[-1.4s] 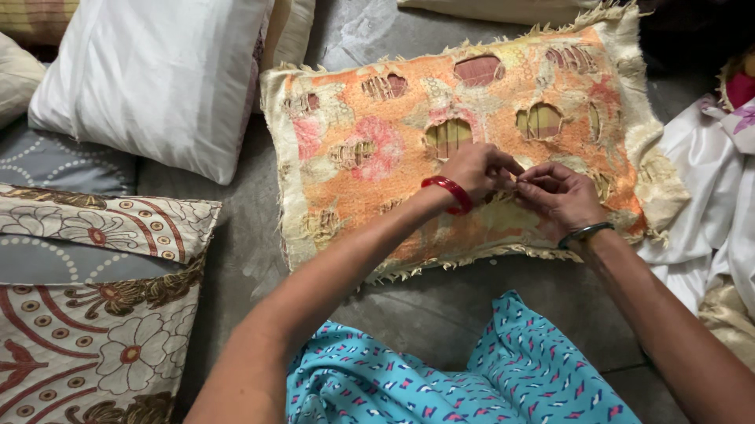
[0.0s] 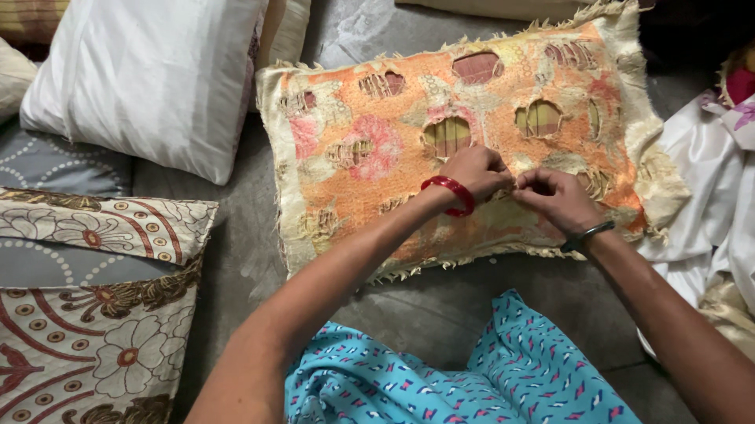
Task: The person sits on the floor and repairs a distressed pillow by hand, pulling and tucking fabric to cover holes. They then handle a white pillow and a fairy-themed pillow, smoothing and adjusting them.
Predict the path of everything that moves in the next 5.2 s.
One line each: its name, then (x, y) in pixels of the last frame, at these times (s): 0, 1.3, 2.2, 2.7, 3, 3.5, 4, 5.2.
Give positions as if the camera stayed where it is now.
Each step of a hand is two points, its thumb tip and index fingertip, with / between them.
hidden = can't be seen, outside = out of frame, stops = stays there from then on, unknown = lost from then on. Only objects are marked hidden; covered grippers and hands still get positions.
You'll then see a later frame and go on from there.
left hand: (510, 178)/(501, 178) (485, 214)/(487, 156) (456, 199)/(425, 137) (426, 116)/(426, 105) (446, 117)/(448, 104) (447, 114)/(448, 111) (446, 126)/(448, 120) (434, 117)/(430, 113)
right hand: (520, 193)/(520, 189) (500, 211)/(509, 162) (474, 232)/(477, 179) (454, 175)/(443, 163) (460, 137)/(461, 130) (465, 117)/(464, 113) (458, 115)/(458, 111) (460, 130)/(458, 119)

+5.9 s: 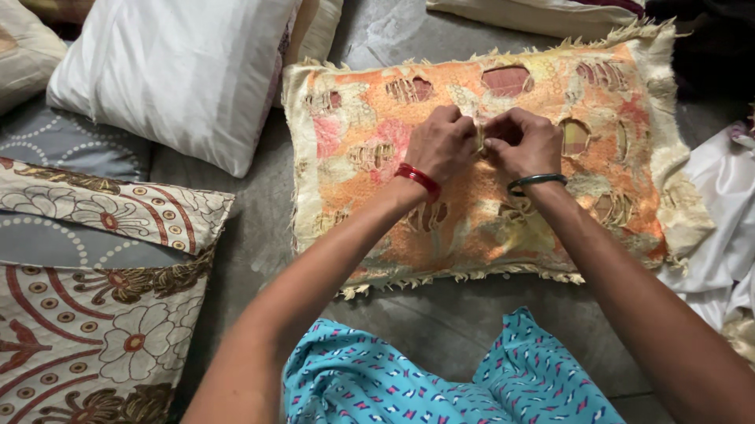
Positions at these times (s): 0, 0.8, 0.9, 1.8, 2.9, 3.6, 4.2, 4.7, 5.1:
left hand: (473, 132)/(465, 135) (449, 149)/(447, 145) (457, 142)/(454, 143) (478, 146)/(470, 94) (503, 84)/(499, 75) (498, 93)/(509, 79) (497, 91)/(509, 77) (505, 91)/(504, 83) (508, 87)/(508, 76)
right hand: (489, 140)/(490, 130) (477, 137)/(482, 134) (476, 136)/(483, 132) (506, 124)/(519, 100) (513, 88)/(521, 88) (513, 92)/(514, 78) (513, 91)/(514, 83) (517, 85)/(529, 75) (517, 88)/(520, 78)

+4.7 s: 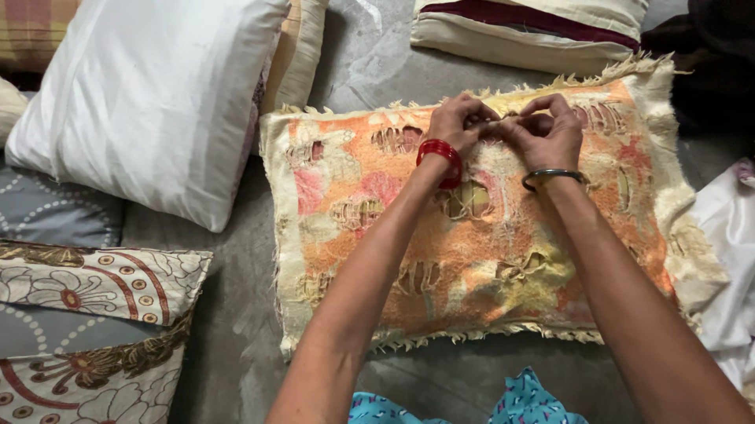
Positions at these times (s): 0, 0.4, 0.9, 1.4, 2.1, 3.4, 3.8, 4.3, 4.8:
left hand: (496, 126)/(494, 119) (499, 124)/(498, 113) (491, 121)/(500, 117) (501, 131)/(495, 121) (487, 110)/(488, 111) (501, 109)/(493, 108) (496, 119)/(492, 118) (483, 111)/(491, 101) (489, 120)/(507, 117)
right hand: (507, 124)/(519, 115) (508, 126)/(510, 116) (507, 126)/(509, 118) (508, 123)/(522, 114) (501, 129)/(505, 124) (507, 122)/(514, 117) (502, 124)/(504, 111) (500, 124)/(502, 118) (511, 133)/(507, 123)

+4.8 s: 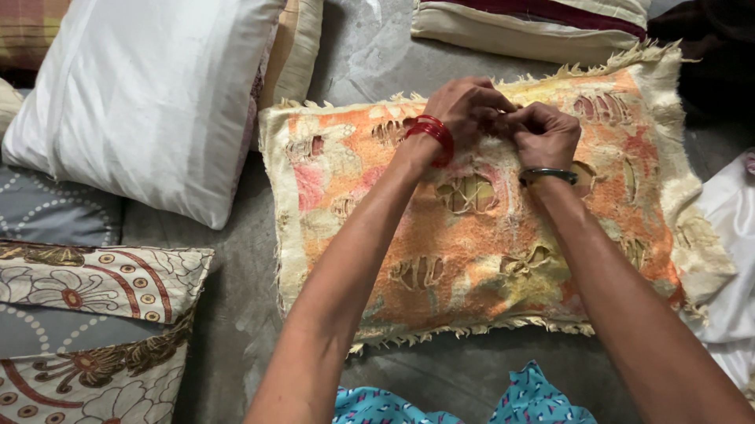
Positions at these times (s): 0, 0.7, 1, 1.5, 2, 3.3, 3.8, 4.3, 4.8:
left hand: (489, 113)/(506, 110) (498, 113)/(491, 104) (497, 115)/(488, 117) (497, 115)/(492, 112) (496, 111)/(492, 107) (508, 116)/(501, 109) (502, 118)/(496, 113) stops
right hand: (510, 127)/(506, 116) (509, 115)/(518, 100) (506, 124)/(508, 112) (496, 132)/(509, 128) (497, 125)/(509, 120) (518, 112)/(515, 114) (520, 114)/(524, 91) (513, 112)/(521, 101) (515, 117)/(526, 116)

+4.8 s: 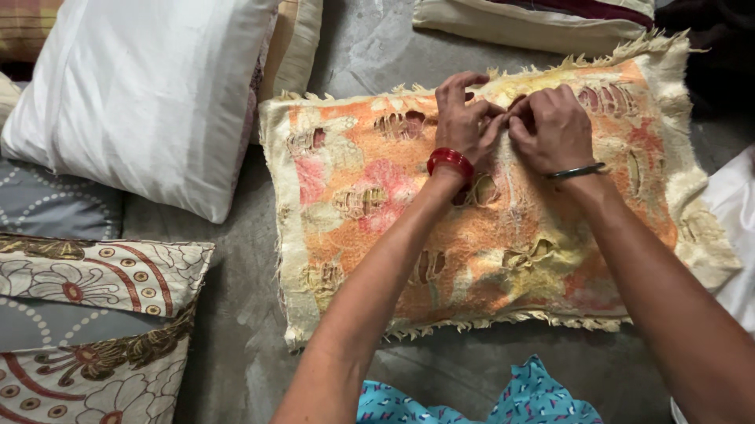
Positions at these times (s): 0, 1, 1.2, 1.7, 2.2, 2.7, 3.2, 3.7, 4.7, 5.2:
distressed orange floral pillow: (485, 200) (486, 198) (481, 197) (493, 213) (492, 210) (485, 208) (487, 204) (472, 197) stops
left hand: (501, 117)/(496, 116) (498, 113)/(489, 115) (492, 101)/(482, 95) (417, 157)/(386, 107) (472, 208)/(454, 155) (369, 188)/(335, 155) (408, 215)/(389, 169) (518, 152)/(546, 121) (562, 151)/(554, 145) (561, 154)/(560, 143)
right hand: (515, 118)/(527, 116) (519, 118)/(523, 125) (530, 118)/(533, 119) (569, 143)/(587, 96) (485, 199)/(493, 150) (553, 202)/(583, 155) (596, 233)/(630, 189) (578, 206)/(594, 193) (569, 161)/(579, 160) (572, 155)/(573, 141)

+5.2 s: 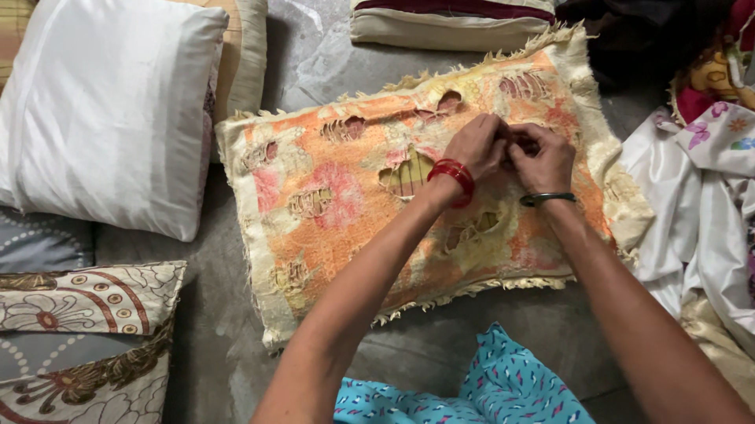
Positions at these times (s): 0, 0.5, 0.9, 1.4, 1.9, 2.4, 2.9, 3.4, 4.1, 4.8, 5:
left hand: (502, 140)/(500, 130) (503, 141)/(509, 131) (505, 132)/(506, 131) (493, 122)/(492, 122) (513, 124)/(513, 132) (512, 136)/(511, 137) (516, 139)/(513, 140) (511, 145)/(509, 146) (511, 147)/(515, 157) (521, 155)/(518, 154) (518, 152)/(515, 155)
right hand: (511, 140)/(510, 126) (517, 141)/(520, 135) (523, 139)/(523, 133) (532, 143)/(529, 132) (530, 131)/(536, 131) (534, 134)/(528, 130) (522, 127)/(528, 123) (511, 120)/(509, 118) (517, 136)/(519, 142) (519, 142)/(524, 142) (521, 142)/(522, 146)

